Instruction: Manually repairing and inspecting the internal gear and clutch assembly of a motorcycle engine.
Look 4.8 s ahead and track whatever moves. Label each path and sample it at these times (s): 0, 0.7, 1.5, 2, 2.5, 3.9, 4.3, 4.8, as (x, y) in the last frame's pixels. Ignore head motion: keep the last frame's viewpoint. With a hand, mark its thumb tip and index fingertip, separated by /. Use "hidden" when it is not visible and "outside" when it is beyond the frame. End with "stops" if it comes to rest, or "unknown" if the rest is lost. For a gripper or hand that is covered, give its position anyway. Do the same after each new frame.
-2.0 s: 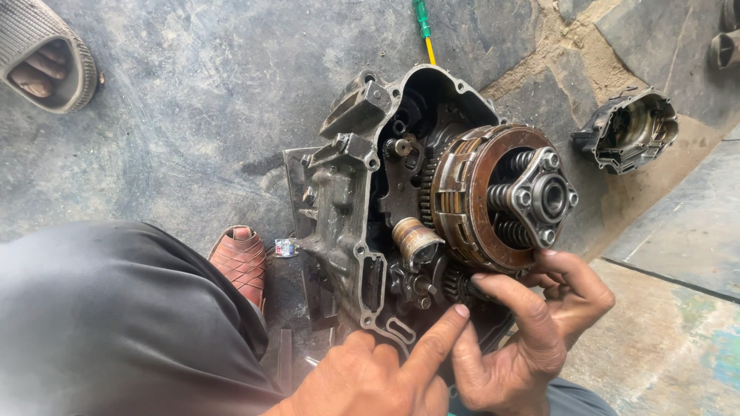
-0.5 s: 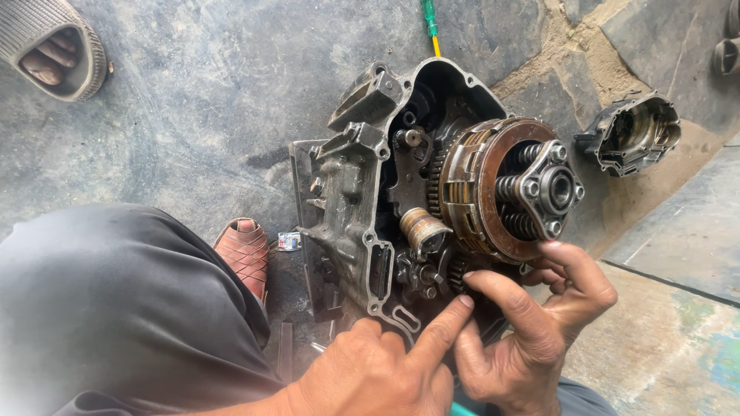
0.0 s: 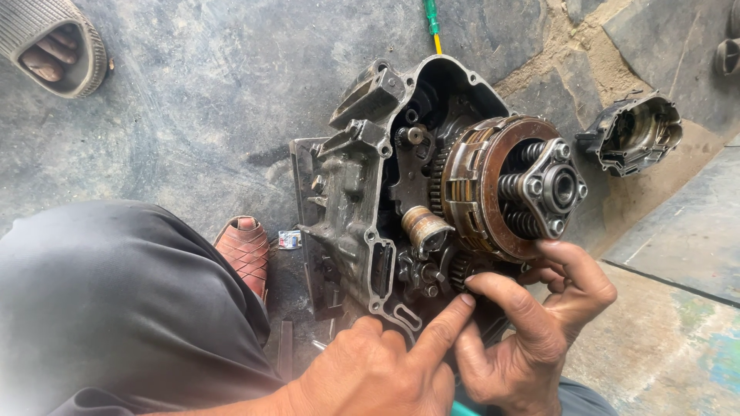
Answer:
teal-handled pliers: (461, 410) (462, 409) (459, 415) (452, 369) stops
left hand: (424, 375)/(409, 354) (419, 376)/(401, 356) (417, 381)/(396, 370) (419, 366)/(418, 353) stops
right hand: (468, 311)/(472, 285) (471, 315)/(470, 294) (504, 311)/(549, 275) (500, 287)/(528, 261) (499, 281)/(519, 260) (493, 275)/(514, 256) (497, 273)/(511, 258) (503, 268)/(514, 257)

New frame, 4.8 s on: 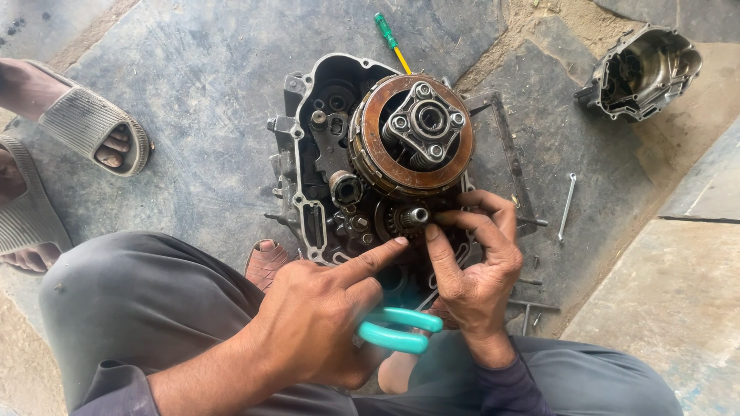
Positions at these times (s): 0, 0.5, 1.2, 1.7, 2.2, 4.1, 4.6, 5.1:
left hand: (359, 342)/(346, 317) (360, 346)/(350, 318) (378, 324)/(351, 315) (373, 310)/(385, 291) (375, 290)/(404, 250) unknown
right hand: (427, 230)/(439, 218) (433, 226)/(448, 212) (440, 225)/(456, 215) (444, 225)/(464, 218) stops

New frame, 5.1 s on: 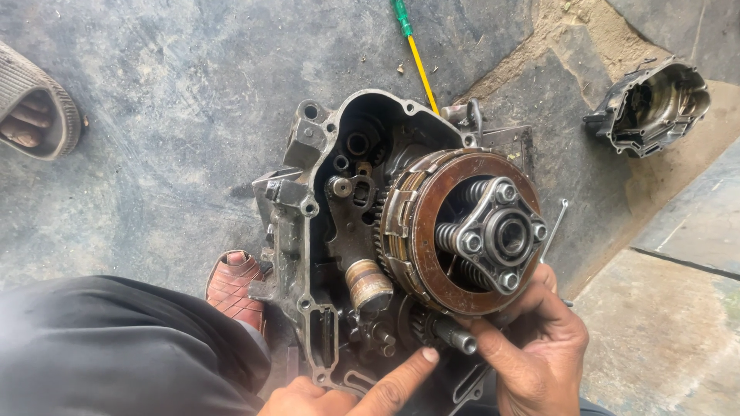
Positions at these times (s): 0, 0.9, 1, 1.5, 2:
right hand: (469, 323)/(497, 329) (433, 350)/(436, 326) (430, 347)/(433, 321) (426, 343)/(423, 314) (432, 346)/(419, 318)

